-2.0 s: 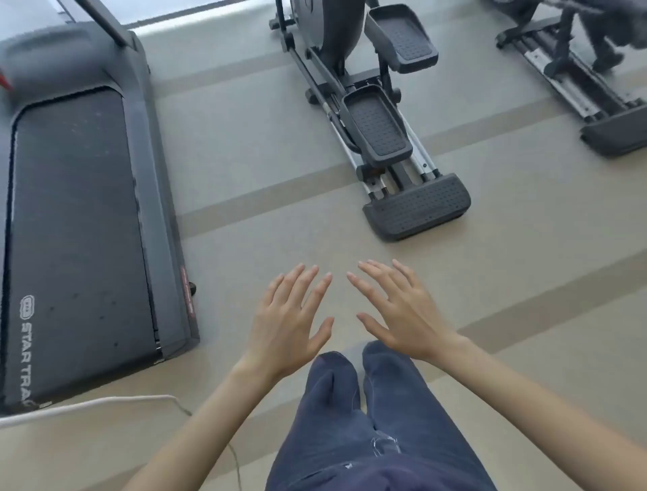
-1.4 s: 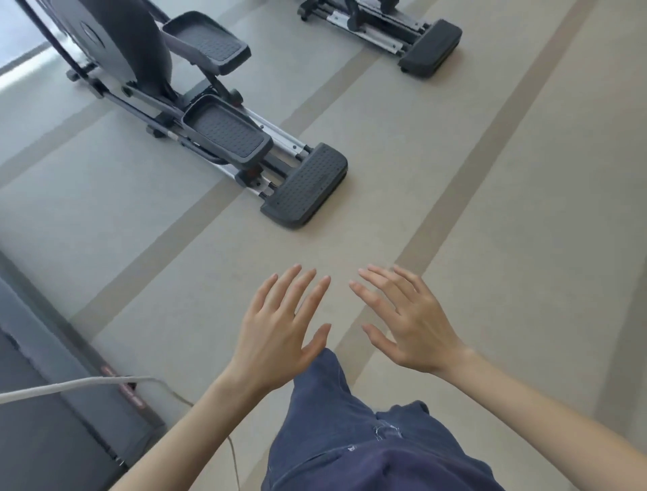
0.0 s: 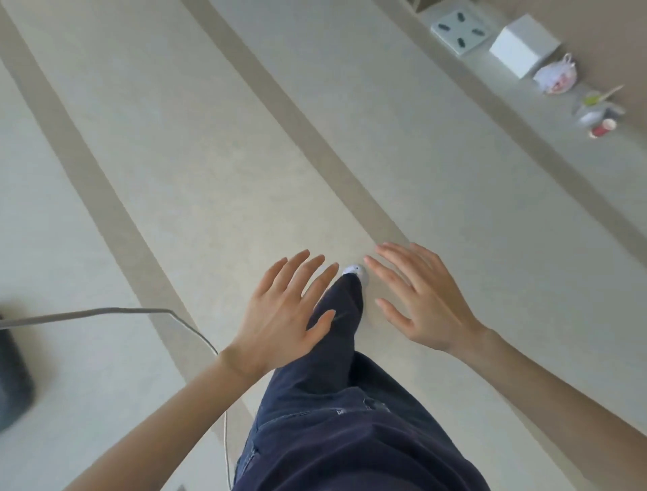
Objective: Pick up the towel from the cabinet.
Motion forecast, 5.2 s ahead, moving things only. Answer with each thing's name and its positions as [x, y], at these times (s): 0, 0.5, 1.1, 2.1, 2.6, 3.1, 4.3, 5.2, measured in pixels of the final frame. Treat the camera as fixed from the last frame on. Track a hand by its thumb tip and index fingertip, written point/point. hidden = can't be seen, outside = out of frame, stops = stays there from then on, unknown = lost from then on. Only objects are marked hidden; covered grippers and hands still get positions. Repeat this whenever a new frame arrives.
left hand: [331, 308]/[329, 270] [463, 152]/[459, 130] [537, 43]/[530, 26] outside outside outside outside outside
right hand: [379, 292]/[370, 256] [510, 150]/[505, 125] [576, 36]/[566, 20] outside outside outside outside outside

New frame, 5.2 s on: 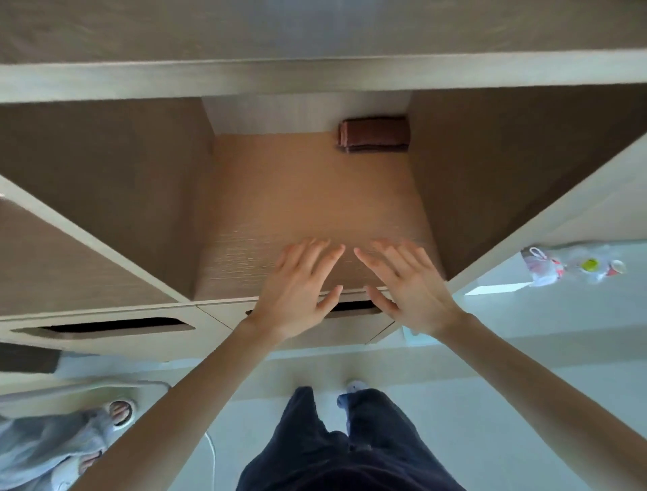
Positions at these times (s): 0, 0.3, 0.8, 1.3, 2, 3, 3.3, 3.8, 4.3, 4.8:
brown towel: [374, 134] [374, 134] [374, 134] [367, 132] [363, 217] [353, 263] [349, 264] [351, 272] [475, 370] outside
left hand: [338, 282]/[334, 248] [337, 264]/[333, 235] [341, 251]/[342, 221] [339, 245]/[342, 219] [318, 268]/[318, 247] [335, 270]/[338, 250] [304, 281]/[305, 256] [303, 285]/[304, 258] [407, 340]/[415, 310] outside
right hand: [368, 280]/[361, 248] [368, 261]/[366, 233] [361, 208]/[361, 179] [368, 149]/[367, 121] [375, 229]/[371, 208] [330, 271]/[344, 241] [338, 269]/[345, 247] [340, 272]/[350, 255] [465, 374]/[487, 357] outside

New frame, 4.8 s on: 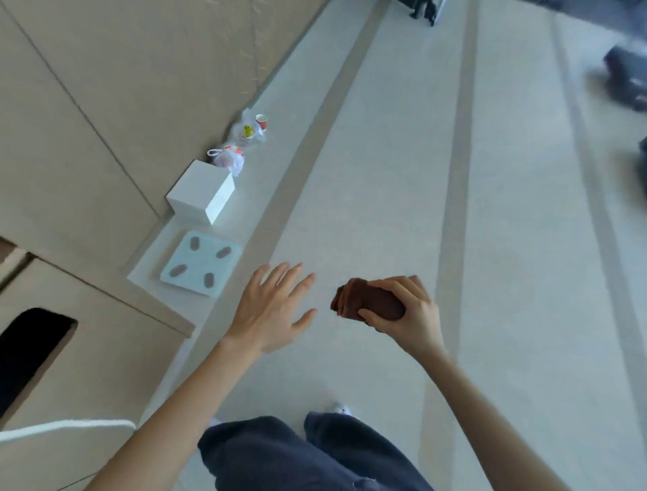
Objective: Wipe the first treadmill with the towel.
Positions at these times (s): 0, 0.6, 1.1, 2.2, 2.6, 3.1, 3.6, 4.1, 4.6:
brown towel: [368, 301] outside outside outside outside outside outside outside outside
left hand: [312, 309]/[308, 278] [560, 346]/[569, 321] outside outside outside outside outside outside outside
right hand: [362, 309]/[369, 287] [630, 381]/outside outside outside outside outside outside outside outside

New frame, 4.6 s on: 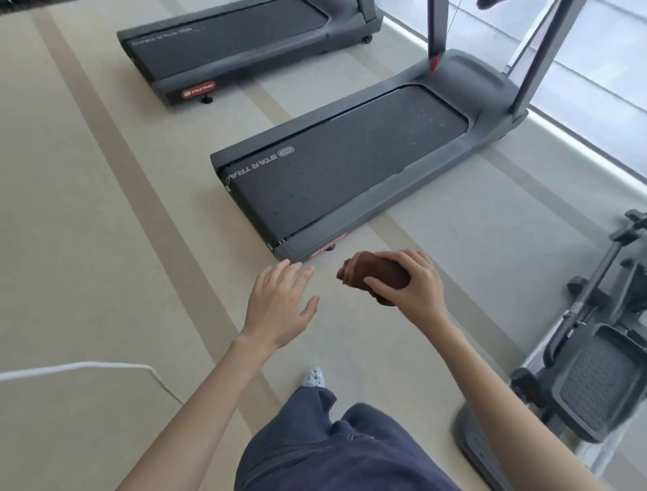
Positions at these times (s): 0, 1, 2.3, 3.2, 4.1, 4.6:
brown towel: [374, 273] [330, 120] [299, 188] [284, 202] [280, 207] [258, 196]
left hand: [312, 296]/[306, 271] [297, 150]/[284, 142] [282, 203]/[272, 200] [284, 225]/[272, 220] stops
right hand: [366, 277]/[374, 256] [327, 125]/[323, 112] [297, 191]/[295, 185] [282, 210]/[283, 204] [278, 216]/[274, 207] [253, 203]/[251, 196]

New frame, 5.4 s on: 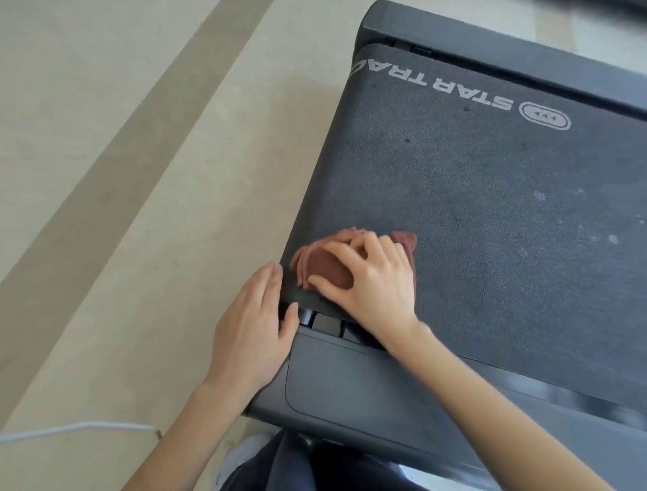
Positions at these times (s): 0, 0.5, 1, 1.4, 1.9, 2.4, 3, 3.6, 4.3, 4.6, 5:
brown towel: [346, 261] [462, 260] [498, 310] [528, 217] outside [602, 319] [560, 242] [580, 269] outside outside outside
left hand: [290, 309]/[275, 273] [413, 260]/[405, 219] [423, 259]/[415, 221] [426, 264]/[418, 224] [469, 292]/[467, 247] [470, 291]/[463, 251] [501, 284]/[490, 243] [491, 284]/[493, 245] outside outside/[646, 301] outside/[645, 309]
right hand: [316, 271]/[333, 249] [432, 264]/[449, 247] [469, 307]/[488, 289] [501, 208]/[522, 201] [635, 320]/outside [577, 316]/[598, 294] [538, 239]/[552, 220] [558, 274]/[562, 250] outside outside outside

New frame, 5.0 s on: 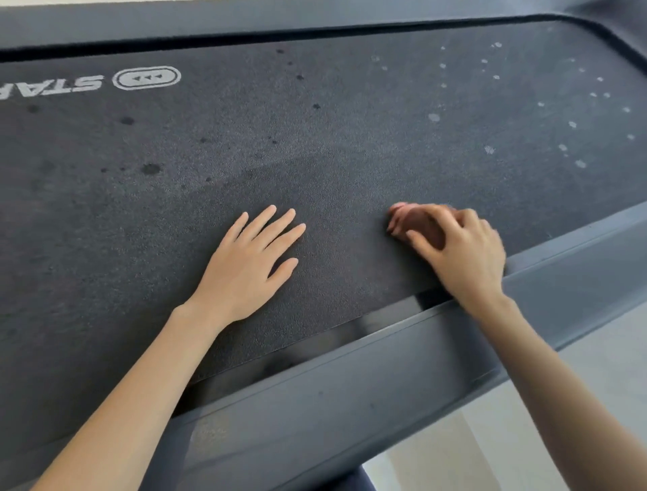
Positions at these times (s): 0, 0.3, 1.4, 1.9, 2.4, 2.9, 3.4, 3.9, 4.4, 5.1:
brown towel: [430, 225] [356, 287] [426, 219] [493, 203] [482, 154] [520, 161] [548, 197] [562, 188] [599, 140] [611, 132]
left hand: [295, 258]/[299, 225] [268, 286]/[275, 251] [378, 247]/[382, 211] [437, 218]/[436, 184] [451, 225]/[436, 199] [459, 209]/[441, 195] [494, 198]/[477, 184] [494, 201]/[475, 188] [520, 187]/[508, 170] [565, 162]/[545, 146]
right hand: [408, 232]/[422, 209] [337, 297]/[343, 265] [409, 224]/[424, 204] [471, 209]/[484, 186] [467, 160]/[473, 143] [502, 165]/[509, 149] [528, 215]/[523, 176] [550, 205]/[557, 165] [588, 138]/[593, 121] [584, 142]/[584, 125]

